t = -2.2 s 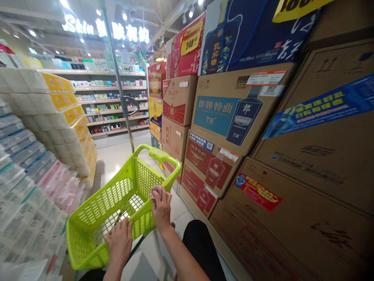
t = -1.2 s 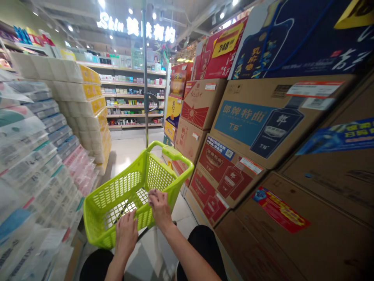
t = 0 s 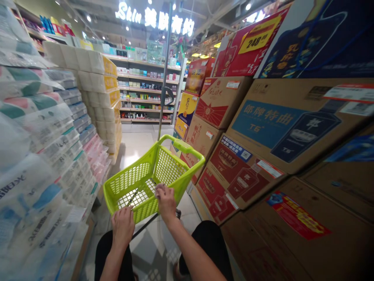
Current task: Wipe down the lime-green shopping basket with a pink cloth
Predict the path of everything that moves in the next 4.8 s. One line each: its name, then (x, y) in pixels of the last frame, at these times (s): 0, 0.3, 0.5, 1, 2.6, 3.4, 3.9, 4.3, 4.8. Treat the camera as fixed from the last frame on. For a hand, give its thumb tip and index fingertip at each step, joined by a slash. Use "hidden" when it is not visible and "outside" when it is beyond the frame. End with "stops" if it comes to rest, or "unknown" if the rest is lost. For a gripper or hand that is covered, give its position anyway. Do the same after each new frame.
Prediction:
lime-green wheeled shopping basket: (149, 183) (149, 182) (147, 181) (143, 178) (147, 180) (150, 178) (150, 177) stops
pink cloth: (160, 190) (168, 185) (150, 193) (147, 187) (144, 215) (165, 200) (176, 182) (177, 181) (183, 180)
left hand: (131, 213)/(134, 208) (127, 215)/(131, 210) (127, 216)/(132, 210) (120, 219)/(124, 208) (128, 218)/(136, 211) (148, 205)/(153, 194) (155, 198)/(159, 188) (160, 193)/(164, 183) (161, 193)/(164, 182)
right hand: (162, 194)/(159, 190) (164, 192)/(160, 189) (154, 196)/(150, 193) (141, 198)/(139, 194) (144, 219)/(142, 214) (165, 201)/(163, 194) (176, 188)/(179, 181) (177, 186)/(178, 178) (183, 180)/(184, 174)

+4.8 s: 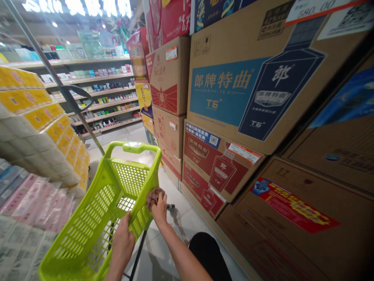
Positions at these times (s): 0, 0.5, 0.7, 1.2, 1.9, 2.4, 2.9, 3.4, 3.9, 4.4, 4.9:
lime-green wheeled shopping basket: (106, 213) (107, 210) (107, 212) (107, 212) (105, 220) (111, 217) (123, 211) (125, 201) (121, 205) (116, 207) (116, 208)
pink cloth: (154, 197) (155, 184) (157, 191) (147, 198) (129, 211) (137, 201) (146, 212) (155, 223) (158, 226) (157, 237) (163, 237)
left hand: (127, 231)/(130, 211) (127, 229)/(130, 210) (128, 230)/(131, 210) (129, 229)/(131, 209) (101, 276)/(107, 260) (115, 272)/(117, 265) (119, 260)/(119, 257) (134, 245)/(130, 244) (143, 250)/(138, 255) (149, 258)/(145, 263) (145, 263)/(141, 267)
right hand: (154, 197)/(154, 188) (155, 188)/(154, 181) (157, 190)/(157, 182) unknown

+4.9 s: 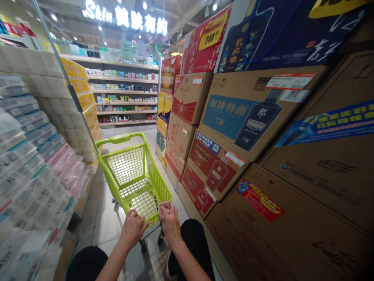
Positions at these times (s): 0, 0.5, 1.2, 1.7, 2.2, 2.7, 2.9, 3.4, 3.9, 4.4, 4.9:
pink cloth: (164, 209) (164, 210) (170, 203) (168, 205) (156, 216) (160, 220) (167, 215) (175, 209) (168, 203) (171, 200) (172, 206)
left hand: (150, 221)/(145, 225) (148, 218)/(144, 223) (147, 218)/(143, 223) (147, 220)/(143, 224) (146, 221)/(142, 225) (145, 221)/(142, 225) (145, 222)/(141, 225) (145, 221)/(141, 226) (145, 219)/(142, 223) (148, 220)/(144, 223) (145, 232)/(146, 221)
right hand: (166, 214)/(161, 206) (166, 216)/(160, 205) (170, 210)/(166, 201) (168, 212)/(164, 206) (161, 223)/(155, 210) (161, 223)/(166, 210) (166, 219)/(170, 208) (173, 211)/(178, 202) (168, 208)/(164, 204) (166, 207)/(164, 204) (171, 213)/(173, 200)

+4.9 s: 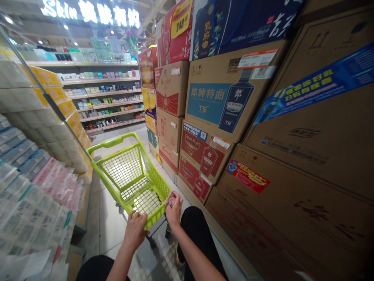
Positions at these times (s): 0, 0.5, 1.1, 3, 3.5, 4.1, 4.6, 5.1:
pink cloth: (171, 200) (176, 199) (166, 212) (173, 206) (170, 210) (170, 209) (169, 210) (162, 219)
left hand: (148, 230)/(148, 219) (146, 226)/(149, 219) (145, 223)/(150, 217) (143, 226)/(149, 220) unknown
right hand: (171, 206)/(171, 194) (173, 202)/(175, 195) (165, 214)/(167, 205) (172, 208)/(174, 204) (170, 207)/(172, 204) (169, 208)/(170, 205) (168, 212)/(168, 208) (162, 219)/(163, 212)

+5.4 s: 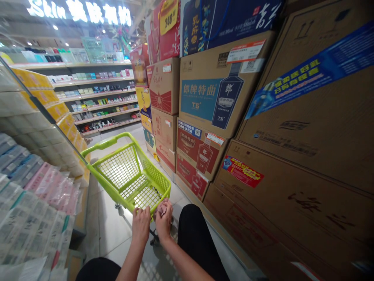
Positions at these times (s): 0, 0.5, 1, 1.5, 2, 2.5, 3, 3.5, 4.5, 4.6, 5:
pink cloth: (163, 208) (149, 217) (151, 217) (167, 202) (173, 210) (171, 216) (168, 218) (167, 218) (165, 219) (163, 222) (167, 219)
left hand: (148, 218)/(151, 213) (141, 211)/(144, 204) (142, 212)/(145, 205) (145, 218)/(146, 211) (149, 220)/(149, 214) (148, 220)/(148, 214) (148, 220)/(148, 213) (147, 219)/(147, 213) (148, 218)/(148, 212) (148, 218)/(148, 212) (149, 217)/(147, 215)
right hand: (162, 212)/(163, 206) (153, 218)/(147, 216) (157, 215)/(151, 212) (169, 204)/(172, 199) (172, 210)/(174, 206) (169, 214)/(171, 213) (167, 215)/(170, 214) unknown

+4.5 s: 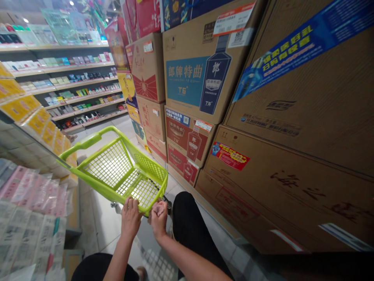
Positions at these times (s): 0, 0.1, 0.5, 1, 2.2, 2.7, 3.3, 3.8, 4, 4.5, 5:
lime-green wheeled shopping basket: (118, 172) (118, 173) (119, 174) (116, 175) (97, 198) (92, 206) (93, 205) (94, 206) (96, 203) stops
pink cloth: (158, 209) (156, 212) (160, 209) (164, 206) hidden (160, 205) (155, 193) (139, 208) (151, 191) (141, 200) (116, 219)
left hand: (141, 211)/(140, 205) (141, 210)/(140, 204) (141, 210)/(139, 208) (154, 203)/(149, 196) (130, 201)/(124, 202) (127, 207)/(121, 209) (128, 207)/(124, 210) (129, 208)/(125, 209) (123, 214)/(121, 210) (107, 229)/(105, 219) (92, 239)/(92, 228)
right hand: (155, 211)/(158, 207) (154, 213)/(157, 210) (156, 210)/(159, 206) (160, 204)/(166, 202) unknown

